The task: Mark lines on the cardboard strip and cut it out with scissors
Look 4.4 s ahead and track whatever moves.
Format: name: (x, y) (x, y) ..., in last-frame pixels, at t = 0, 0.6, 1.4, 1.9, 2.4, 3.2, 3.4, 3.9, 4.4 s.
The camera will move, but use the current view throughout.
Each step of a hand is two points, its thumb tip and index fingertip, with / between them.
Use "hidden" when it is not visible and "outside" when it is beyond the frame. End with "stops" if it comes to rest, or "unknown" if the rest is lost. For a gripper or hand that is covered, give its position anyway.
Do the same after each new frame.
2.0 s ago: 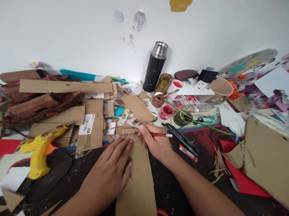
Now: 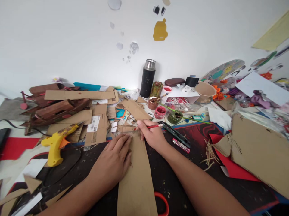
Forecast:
red pencil: (149, 127) (149, 127) (149, 127) (156, 126) (157, 125) (153, 126) stops
clear plastic ruler: (129, 135) (129, 135) (129, 135) (129, 152) (130, 152) (142, 167) (144, 165) (145, 167) (146, 167)
left hand: (130, 150)/(133, 138) (130, 150)/(133, 138) (130, 150)/(134, 138) (128, 163)/(138, 158) (126, 157)/(135, 153) (116, 165)/(131, 161) (119, 163)/(132, 160) (130, 174)/(138, 171) (137, 168)/(140, 168)
right hand: (136, 120)/(137, 131) (136, 121)/(137, 131) (136, 121)/(136, 131) (145, 116)/(142, 128) (145, 116)/(143, 126) (141, 118)/(139, 129) (142, 118)/(140, 129) (144, 115)/(143, 127) (143, 116)/(142, 127)

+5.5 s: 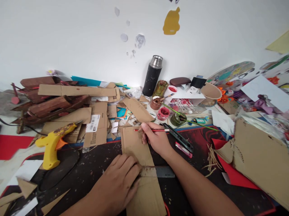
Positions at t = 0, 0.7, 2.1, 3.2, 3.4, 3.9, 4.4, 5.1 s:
red pencil: (152, 130) (152, 130) (152, 130) (157, 128) stops
left hand: (136, 175)/(141, 173) (135, 174)/(142, 173) (136, 175)/(141, 174) (136, 173)/(140, 174) (136, 172)/(142, 173) (137, 169)/(141, 163) (135, 171)/(144, 159) (127, 170)/(144, 163)
right hand: (141, 122)/(139, 132) (141, 122)/(139, 133) (142, 122)/(139, 132) (147, 118)/(143, 129) stops

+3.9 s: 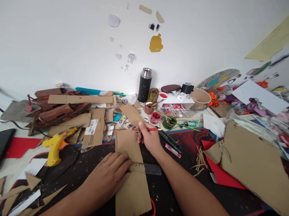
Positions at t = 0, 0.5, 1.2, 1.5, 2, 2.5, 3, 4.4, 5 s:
red pencil: (147, 130) (148, 129) (147, 129) (147, 130) (147, 130) (149, 128) (149, 129) (146, 132) (143, 136)
clear plastic ruler: (137, 167) (137, 169) (138, 171) (135, 169) (133, 166) (131, 155) (130, 154) (120, 143) (120, 142)
wide brown cardboard strip: (131, 168) (132, 170) (133, 173) (133, 173) (132, 173) (132, 173) (132, 174) (126, 175) (126, 174)
left hand: (128, 167)/(133, 163) (127, 170)/(136, 159) (120, 170)/(136, 164) (127, 182)/(140, 174) (128, 178)/(140, 171) (131, 175)/(138, 158) (133, 197)/(145, 179) (127, 165)/(127, 150) (127, 164)/(128, 145)
right hand: (138, 120)/(136, 130) (139, 120)/(137, 130) (138, 120)/(137, 130) (138, 120)/(136, 131) (137, 121)/(136, 131) (140, 119)/(139, 129) (138, 120)/(138, 131) (135, 124)/(133, 134) (132, 129)/(135, 141)

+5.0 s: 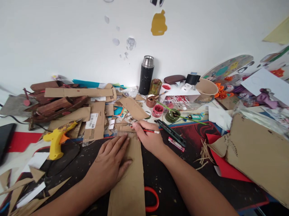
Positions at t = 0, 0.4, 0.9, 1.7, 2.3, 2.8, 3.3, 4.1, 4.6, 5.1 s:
right hand: (133, 123)/(137, 135) (137, 120)/(136, 129) (135, 122)/(134, 131) (136, 120)/(135, 130) (135, 120)/(137, 131) (136, 119)/(136, 130) (136, 120)/(138, 133) stops

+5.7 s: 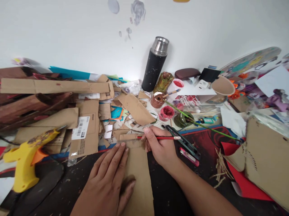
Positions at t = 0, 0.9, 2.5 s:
right hand: (144, 127)/(144, 144) (146, 126)/(146, 143) (145, 126)/(142, 138)

